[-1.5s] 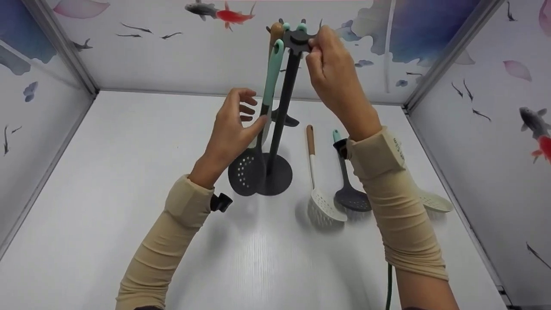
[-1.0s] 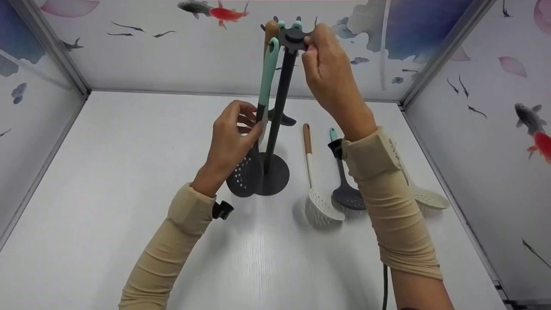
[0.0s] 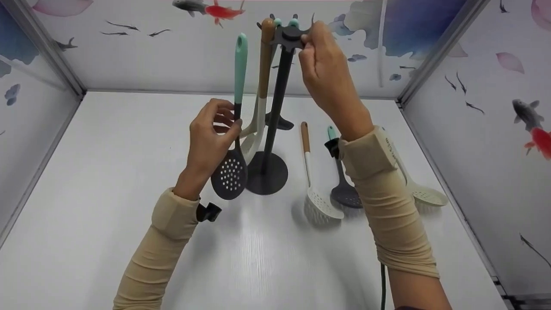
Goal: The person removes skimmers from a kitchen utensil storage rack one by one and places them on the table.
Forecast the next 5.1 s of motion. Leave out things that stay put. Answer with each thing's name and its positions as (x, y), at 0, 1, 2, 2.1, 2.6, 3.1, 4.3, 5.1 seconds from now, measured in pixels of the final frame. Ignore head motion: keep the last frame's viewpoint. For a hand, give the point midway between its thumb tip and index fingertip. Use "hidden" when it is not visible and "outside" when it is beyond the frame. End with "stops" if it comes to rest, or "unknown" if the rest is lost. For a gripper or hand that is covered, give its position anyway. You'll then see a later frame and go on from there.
black skimmer with teal handle: (238, 125) (209, 150) (209, 164) (210, 165) (218, 169) (217, 169) stops
left hand: (242, 117) (214, 136) (218, 164) (219, 165) (226, 169) (226, 168) (243, 98) (267, 90)

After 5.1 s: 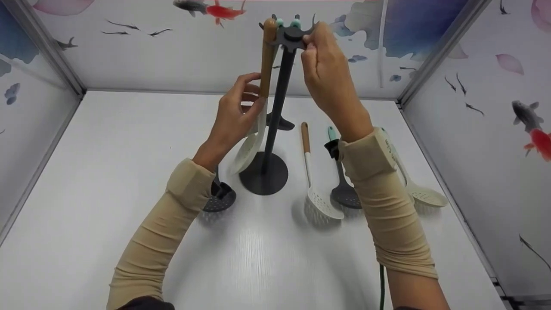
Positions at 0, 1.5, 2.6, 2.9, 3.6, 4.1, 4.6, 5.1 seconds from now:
white skimmer with wooden handle: (263, 103) (264, 105) (233, 111) (214, 111) (185, 123) (176, 133) (174, 150) (175, 157)
left hand: (269, 90) (271, 91) (238, 94) (218, 93) (187, 100) (180, 108) (179, 123) (180, 131)

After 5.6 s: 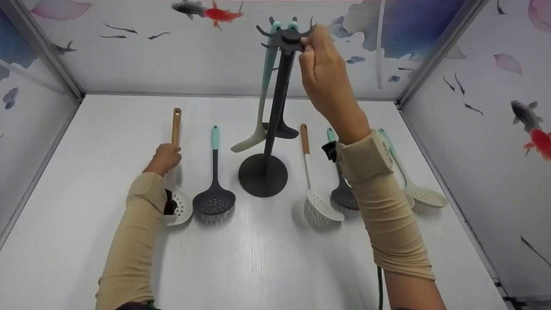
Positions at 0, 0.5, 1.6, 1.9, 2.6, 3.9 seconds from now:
left hand: (185, 152) (187, 159) (202, 116) (233, 101) (268, 95) (267, 93)

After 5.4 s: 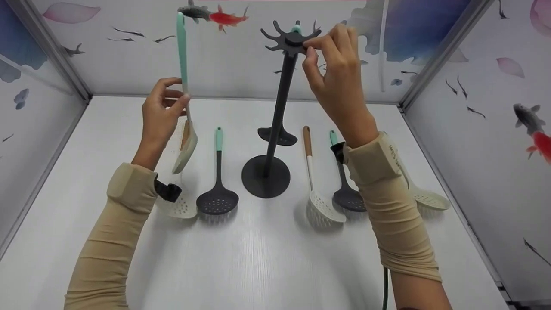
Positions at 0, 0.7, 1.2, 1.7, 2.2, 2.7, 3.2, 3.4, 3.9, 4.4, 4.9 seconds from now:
cream skimmer with teal handle: (186, 99) (134, 129) (128, 154) (137, 162) (142, 166) (142, 170) stops
left hand: (192, 90) (140, 115) (133, 139) (147, 149) (154, 157) (156, 162) (157, 160) (158, 154) (162, 143) (194, 115) (248, 83)

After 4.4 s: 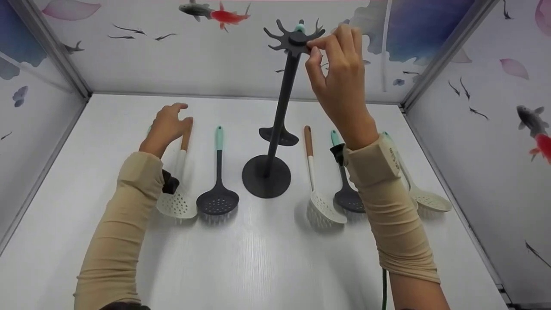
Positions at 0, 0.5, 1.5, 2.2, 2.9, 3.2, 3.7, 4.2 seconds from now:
black skimmer with teal handle: (284, 97) (284, 97) (285, 93) (283, 90) (267, 90) (246, 90) (169, 91) (98, 119)
left hand: (195, 114) (249, 82) (295, 76) (295, 70) (279, 67) (254, 67) (174, 69) (101, 88)

